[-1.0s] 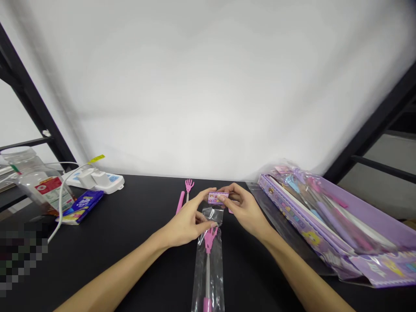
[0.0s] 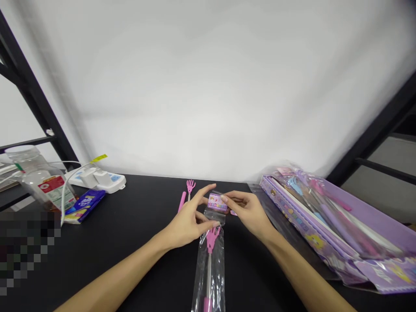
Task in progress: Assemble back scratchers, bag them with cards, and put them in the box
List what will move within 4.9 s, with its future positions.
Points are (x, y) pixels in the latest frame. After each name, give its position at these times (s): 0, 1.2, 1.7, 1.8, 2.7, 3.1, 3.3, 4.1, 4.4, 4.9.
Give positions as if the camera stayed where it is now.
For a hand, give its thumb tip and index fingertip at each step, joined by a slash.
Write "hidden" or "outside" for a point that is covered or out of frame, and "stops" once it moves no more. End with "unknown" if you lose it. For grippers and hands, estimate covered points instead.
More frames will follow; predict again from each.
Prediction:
pink back scratcher in clear bag: (209, 267) (209, 270) (209, 267) (209, 265) (241, 211) (336, 204) (330, 213) hidden hidden hidden
small purple card: (218, 202) (216, 211) (213, 206) (212, 205) (203, 165) (313, 153) hidden hidden hidden hidden
pink handle grip: (183, 200) (183, 200) (183, 200) (183, 200) (183, 200) (183, 200) (183, 200) (183, 200) (183, 200) (174, 197)
telescopic rod with pink claw: (190, 192) (190, 192) (190, 192) (190, 192) (190, 192) (190, 192) (190, 192) (190, 192) (190, 192) (180, 207)
left hand: (219, 224)/(215, 186) (221, 223)/(213, 185) (218, 219)/(208, 182) (218, 218)/(208, 182) (207, 176)/(201, 174) (277, 209)/(275, 205) (307, 222)/(307, 219) (219, 184)/(220, 187) (183, 193)/(182, 194) (171, 202)/(176, 198)
right hand: (220, 198)/(218, 201) (217, 205)/(216, 203) (217, 212)/(215, 209) (216, 211)/(219, 211) (230, 201)/(233, 195) (323, 190)/(325, 189) (325, 199)/(325, 194) (258, 176)/(254, 178) (209, 198)/(207, 198) (188, 220)/(189, 215)

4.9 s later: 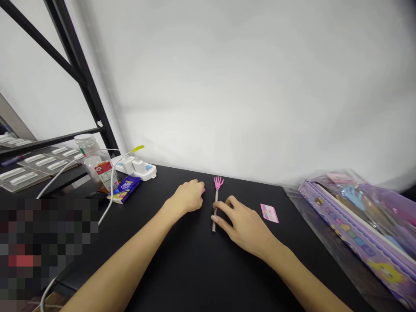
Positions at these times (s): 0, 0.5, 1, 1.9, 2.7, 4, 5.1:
pink handle grip: (203, 191) (216, 198) (225, 195) (242, 202) (236, 199) (180, 188) (126, 176)
telescopic rod with pink claw: (216, 202) (247, 221) (289, 190) (287, 201) (268, 199) (251, 198) (237, 195)
left hand: (199, 195)/(203, 191) (220, 200)/(224, 202) (233, 197)/(235, 200) (242, 204)/(241, 204) (236, 201)/(240, 199) (234, 199)/(231, 197) (223, 191)/(222, 192)
right hand: (218, 215)/(217, 211) (248, 226)/(240, 215) (264, 186)/(264, 187) (250, 193)/(250, 202) (259, 196)/(264, 199) (260, 203)/(257, 203) (260, 199)/(276, 209)

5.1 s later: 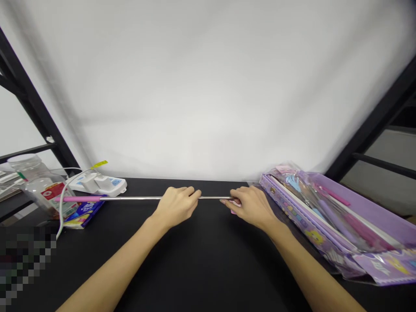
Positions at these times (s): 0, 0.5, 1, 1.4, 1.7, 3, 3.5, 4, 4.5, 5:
pink handle grip: (81, 198) (88, 190) (111, 204) (144, 191) (151, 195) (155, 194) (160, 195) (204, 191) (204, 208) (208, 207)
telescopic rod with pink claw: (205, 198) (196, 193) (213, 200) (219, 195) (218, 196) (218, 197) (218, 199) (239, 193) (233, 203) (227, 205)
left hand: (193, 196)/(193, 197) (184, 193)/(185, 193) (205, 203)/(208, 194) (191, 197)/(191, 196) (191, 199)/(189, 193) (192, 196)/(192, 195) (200, 200)/(196, 200) (198, 202)/(195, 198) (205, 213)/(201, 216) (208, 209)/(209, 202)
right hand: (226, 197)/(240, 204) (255, 195)/(265, 202) (236, 195)/(243, 203) (250, 197)/(255, 204) (249, 194)/(256, 202) (239, 198)/(248, 205) (235, 201)/(242, 208) (252, 193)/(257, 199) (242, 197)/(249, 203) (236, 208)/(229, 202)

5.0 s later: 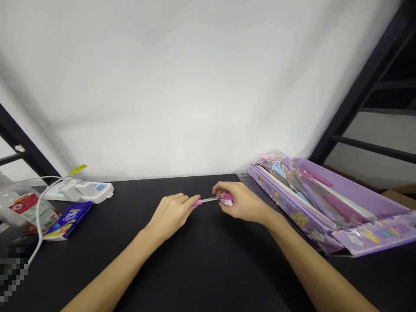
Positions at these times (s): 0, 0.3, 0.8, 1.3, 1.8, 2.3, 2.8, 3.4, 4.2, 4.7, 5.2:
pink handle grip: (197, 203) (189, 197) (194, 205) (192, 201) (187, 211) (187, 208) (187, 199) (195, 201) (208, 199) (211, 200) (216, 200)
telescopic rod with pink claw: (216, 198) (215, 184) (223, 193) (219, 187) (220, 207) (216, 203) (215, 185) (218, 182) (230, 171) (235, 170) (235, 166)
clear plastic sleeve bag: (276, 212) (268, 209) (260, 212) (254, 211) (245, 169) (239, 176) (240, 176) (223, 182) (223, 183) (227, 182) (230, 180)
left hand: (197, 204)/(199, 197) (194, 197)/(197, 195) (202, 203)/(205, 204) (199, 200)/(201, 201) (198, 210)/(192, 222) (195, 207)/(196, 213) (195, 198)/(196, 199) (200, 199)/(203, 194) (207, 209)/(203, 215) (209, 218)/(207, 202) (210, 218)/(207, 210)
right hand: (225, 200)/(217, 195) (246, 176)/(240, 171) (248, 201)/(245, 199) (255, 218)/(253, 207) (235, 172)/(236, 184) (229, 173)/(230, 188) (229, 172)/(227, 182) (207, 193)/(203, 198) (216, 181)/(216, 182) (220, 177)/(220, 174) (223, 176)/(223, 170)

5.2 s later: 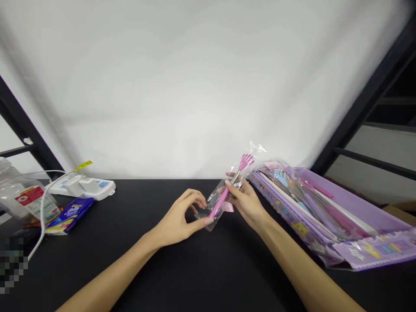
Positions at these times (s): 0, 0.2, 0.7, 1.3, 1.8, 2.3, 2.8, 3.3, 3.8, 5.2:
small pink card: (228, 207) (228, 207) (228, 207) (228, 207) (228, 207) (228, 207) (228, 207) (226, 206) (225, 205) (208, 201)
pink handle grip: (218, 205) (224, 205) (212, 210) (210, 210) (212, 207) (223, 206) (217, 212) (226, 251) (218, 282) (211, 301)
telescopic rod with pink claw: (239, 172) (242, 167) (224, 175) (218, 178) (228, 173) (238, 172) (227, 174) (214, 200) (201, 230) (206, 255)
clear plastic sleeve bag: (232, 185) (242, 172) (229, 172) (219, 178) (228, 175) (230, 190) (220, 194) (217, 237) (206, 250) (206, 260)
left hand: (211, 221)/(208, 214) (209, 215)/(207, 196) (213, 216)/(215, 218) (212, 219)/(210, 223) (213, 217)/(213, 216) (214, 240)/(220, 217) (216, 217)/(205, 206) (203, 200)/(201, 184) (199, 201)/(194, 184) (210, 223)/(207, 186)
right hand: (226, 181)/(226, 175) (229, 177)/(227, 180) (223, 169)/(223, 172) (213, 175)/(215, 179) (226, 171)/(226, 172) (230, 176)/(235, 171) (220, 183)/(223, 170) (211, 211)/(205, 195) (221, 199)/(228, 202) (211, 197)/(206, 192)

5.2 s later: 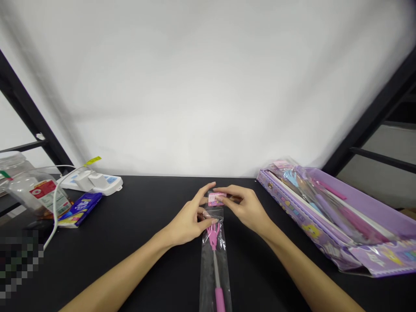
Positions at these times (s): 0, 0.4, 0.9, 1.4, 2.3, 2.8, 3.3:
small pink card: (216, 199) (217, 196) (215, 199) (217, 206) (210, 203) (188, 175) (288, 134)
pink handle grip: (220, 300) (213, 297) (215, 296) (217, 300) (217, 293) (242, 234) (336, 203)
telescopic rod with pink claw: (214, 253) (212, 249) (213, 248) (215, 251) (211, 241) (206, 201) (300, 164)
clear plastic sleeve bag: (214, 258) (211, 258) (211, 258) (213, 259) (211, 260) (223, 223) (316, 184)
left hand: (218, 221)/(215, 184) (218, 217)/(212, 184) (218, 215)/(210, 182) (219, 219)/(213, 183) (212, 211)/(206, 181) (195, 182)/(186, 168) (256, 211)/(261, 200)
right hand: (218, 196)/(213, 191) (218, 193)/(216, 192) (220, 193)/(220, 186) (215, 198)/(218, 193) (216, 196)/(227, 196) (210, 211)/(218, 207) (301, 169)/(301, 163)

